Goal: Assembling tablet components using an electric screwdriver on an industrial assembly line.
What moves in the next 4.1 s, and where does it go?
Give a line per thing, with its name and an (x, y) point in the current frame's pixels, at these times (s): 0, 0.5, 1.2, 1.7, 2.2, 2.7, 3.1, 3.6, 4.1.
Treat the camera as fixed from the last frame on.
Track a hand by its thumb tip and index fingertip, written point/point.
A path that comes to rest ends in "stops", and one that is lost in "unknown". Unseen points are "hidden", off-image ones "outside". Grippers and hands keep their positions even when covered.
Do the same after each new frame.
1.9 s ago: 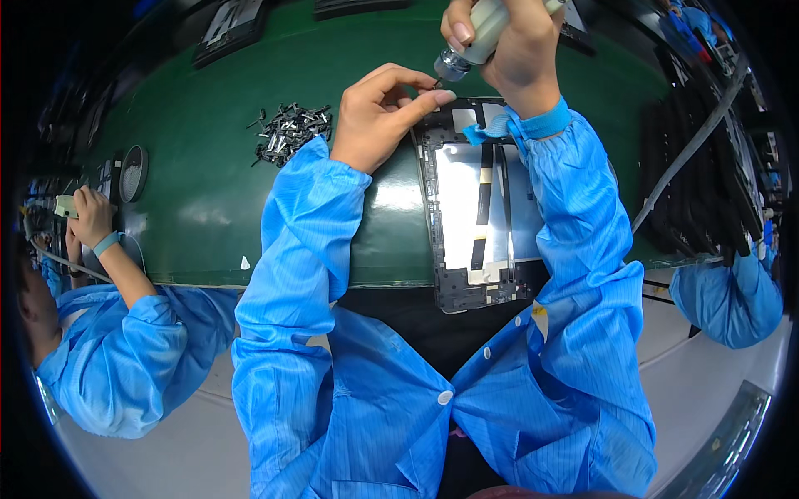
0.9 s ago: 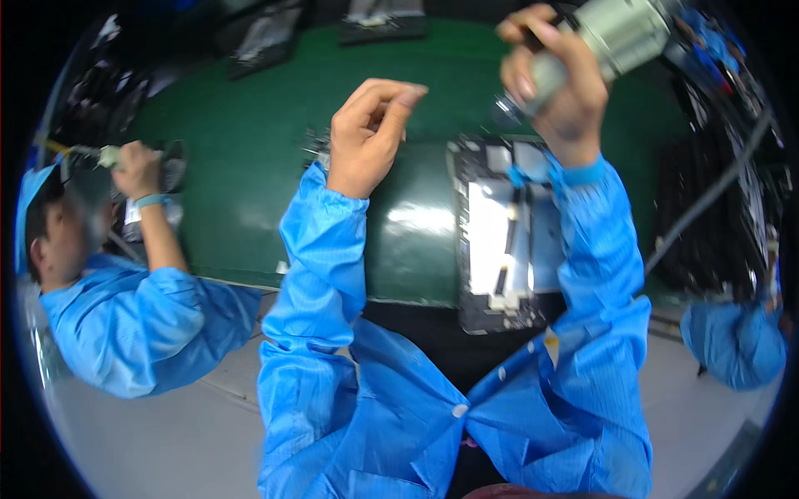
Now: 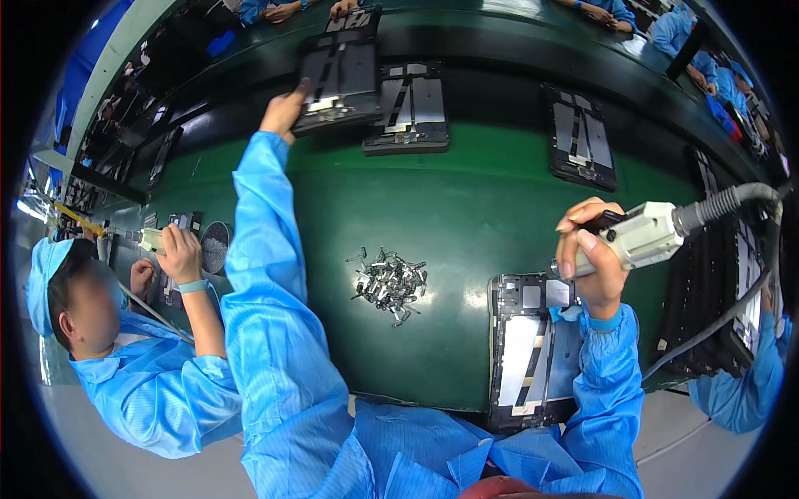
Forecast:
pale green electric screwdriver: (630, 240) (597, 235) (592, 277) (675, 320) (684, 320) (663, 303) (655, 287) (612, 299) (607, 305)
open tablet chassis: (340, 81) (387, 98) (626, 109) (686, 151) (298, 278) (266, 309) (274, 290) (310, 341) (310, 341)
open tablet chassis: (409, 110) (385, 138) (616, 194) (665, 205) (362, 371) (302, 348) (309, 325) hidden hidden
left hand: (308, 79)/(313, 97) (369, 102)/(349, 117) (534, 65)/(550, 74) (655, 103)/(647, 83) (240, 302)/(252, 280) (236, 316)/(241, 310) (240, 299)/(216, 290) (543, 311)/(541, 295) (548, 311)/(548, 297)
right hand: (583, 237)/(577, 213) (550, 242)/(550, 222) (565, 312)/(564, 293) (645, 359)/(645, 345) (647, 326)/(639, 303) (626, 304)/(615, 278) (616, 289)/(603, 266) (629, 264)/(614, 244) (638, 263)/(624, 242)

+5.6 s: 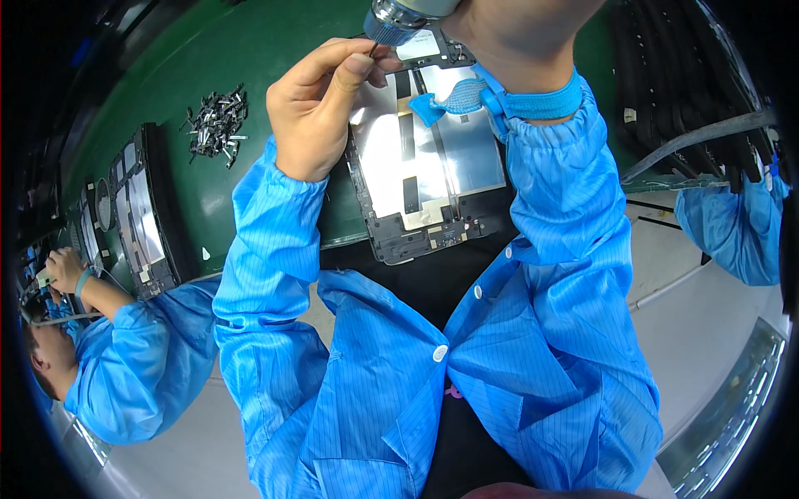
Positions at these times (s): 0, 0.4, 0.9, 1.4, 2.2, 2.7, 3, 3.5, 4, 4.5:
pale green electric screwdriver: (412, 7) outside (314, 18) (321, 39) (311, 15) (305, 0) hidden outside (700, 24) outside
open tablet chassis: (424, 150) (424, 150) (424, 150) (424, 150) (424, 150) (424, 150) (362, 6) outside outside hidden
open tablet chassis: hidden hidden hidden hidden hidden (174, 11) (174, 11) (209, 1) outside (352, 125)
left hand: (363, 61)/(378, 45) (305, 39)/(325, 22) (316, 44)/(327, 45) (324, 42)/(331, 47) (320, 41)/(328, 50) (451, 261)/(409, 176) (370, 85)/(334, 44) outside/(157, 15) outside (327, 146)/(313, 116)

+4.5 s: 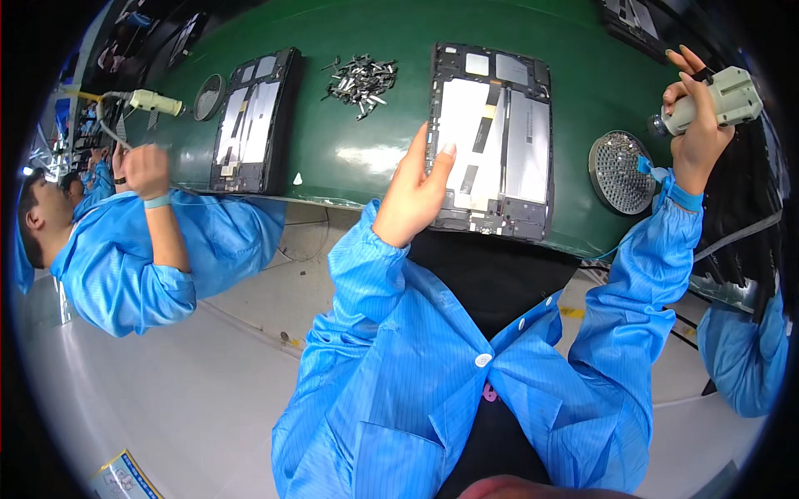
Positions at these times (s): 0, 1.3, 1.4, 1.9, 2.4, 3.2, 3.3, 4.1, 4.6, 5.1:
pale green electric screwdriver: (718, 102) (661, 142) (655, 142) (639, 149) (635, 147) (693, 132) (683, 114) (494, 49) (483, 59) (479, 61)
open tablet chassis: (491, 140) (517, 175) stops
small thin metal component: hidden (442, 6) (442, 11) (455, 15) (448, 24) (478, 46) (484, 57) (487, 71) hidden hidden
left hand: (457, 148)/(448, 122) (450, 17)/(440, 15) (451, 25)/(441, 23) (455, 26)/(447, 16) (448, 29)/(443, 19) (461, 48)/(462, 44) (466, 56)/(467, 56) (474, 72)/(481, 68) (470, 69)/(475, 63) (468, 71)/(471, 64)
right hand: (689, 77)/(682, 49) (665, 102)/(647, 97) (653, 105)/(636, 100) (642, 107)/(624, 103) (636, 110)/(621, 109) (656, 113)/(638, 82) (658, 91)/(633, 59) outside outside outside/(453, 7)

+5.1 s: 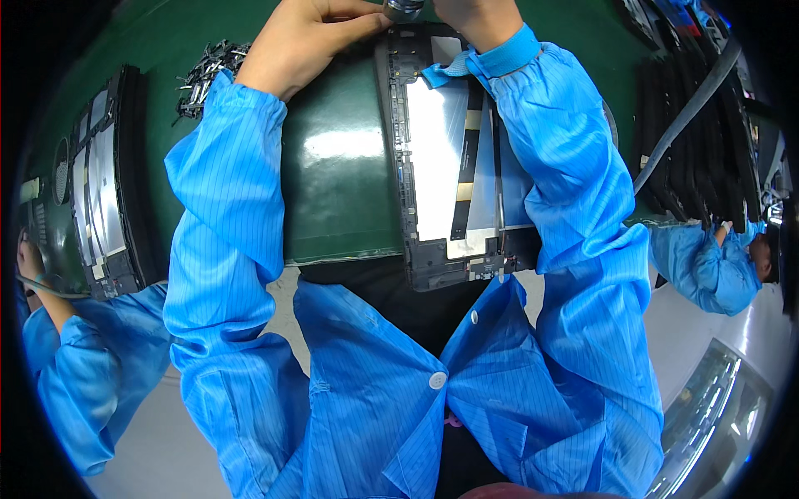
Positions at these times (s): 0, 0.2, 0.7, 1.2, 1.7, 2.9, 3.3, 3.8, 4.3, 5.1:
pale green electric screwdriver: (403, 6) outside outside outside outside (403, 3) outside (663, 9) (656, 22) (706, 87)
open tablet chassis: (459, 157) (459, 157) (459, 157) (459, 157) (459, 157) (459, 157) (459, 157) outside outside outside
left hand: (366, 25)/(368, 16) (370, 26)/(372, 19) (373, 26)/(372, 23) (367, 35)/(369, 30) (374, 29)/(374, 22) (359, 25)/(360, 18) (423, 129)/(402, 67) (449, 63)/(425, 2) outside unknown
right hand: outside outside outside outside outside outside outside outside outside (685, 55)/(677, 28)

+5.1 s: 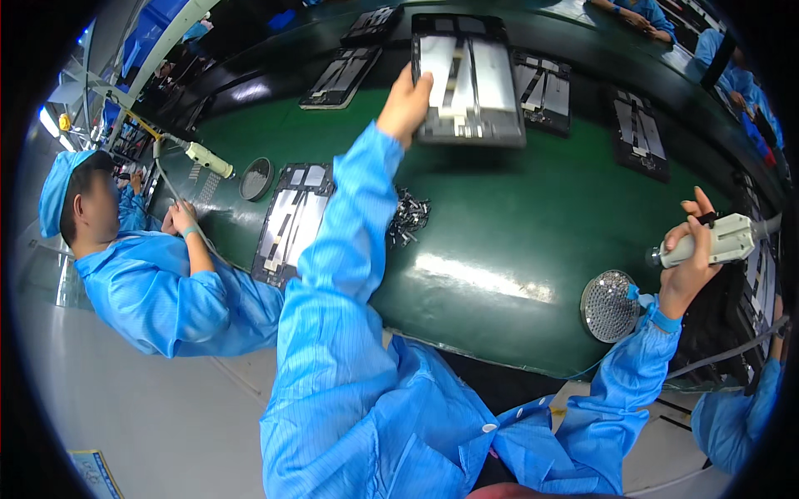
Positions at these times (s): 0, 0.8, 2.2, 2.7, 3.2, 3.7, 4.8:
pale green electric screwdriver: (714, 242) (685, 223) (617, 292) (609, 286) (609, 290) (611, 288) (481, 199)
open tablet chassis: (466, 79) (506, 292) stops
small thin metal component: hidden (370, 175) (357, 129) (343, 133) (353, 135) (366, 136) (479, 197)
left hand: (431, 74)/(429, 63) (370, 170)/(364, 168) (356, 137)/(355, 129) (345, 142)/(340, 130) (361, 150)/(354, 138) (369, 151)/(363, 140) (474, 199)/(474, 189)
right hand: (695, 218)/(697, 190) (657, 207)/(654, 185) (616, 259)/(610, 253) (609, 252)/(603, 252) (607, 255)/(604, 241) (606, 253)/(604, 238) (472, 131)/(463, 123)

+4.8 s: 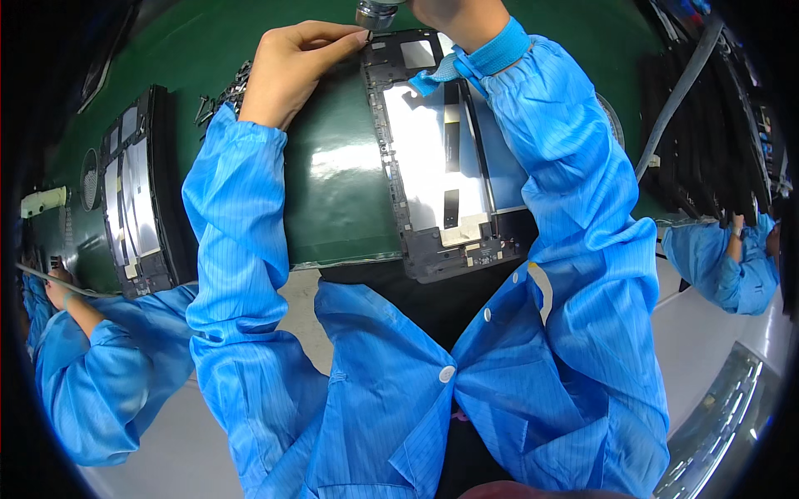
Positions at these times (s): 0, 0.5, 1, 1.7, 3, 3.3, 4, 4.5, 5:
pale green electric screwdriver: (378, 10) (374, 25) hidden hidden outside outside (662, 41) (697, 72) (679, 56)
open tablet chassis: (447, 156) (447, 156) (447, 156) (447, 156) (447, 156) (461, 93) outside outside hidden
open tablet chassis: outside outside outside outside outside outside outside outside (448, 128)
left hand: (361, 41)/(356, 33) (352, 37)/(352, 28) (357, 35)/(364, 37) (355, 36)/(363, 39) (450, 244)/(389, 144) (445, 209)/(430, 131) outside outside (390, 148)/(340, 98)
right hand: outside outside outside outside outside outside (622, 17)/outside (671, 40)/(665, 18) (639, 29)/(616, 13)

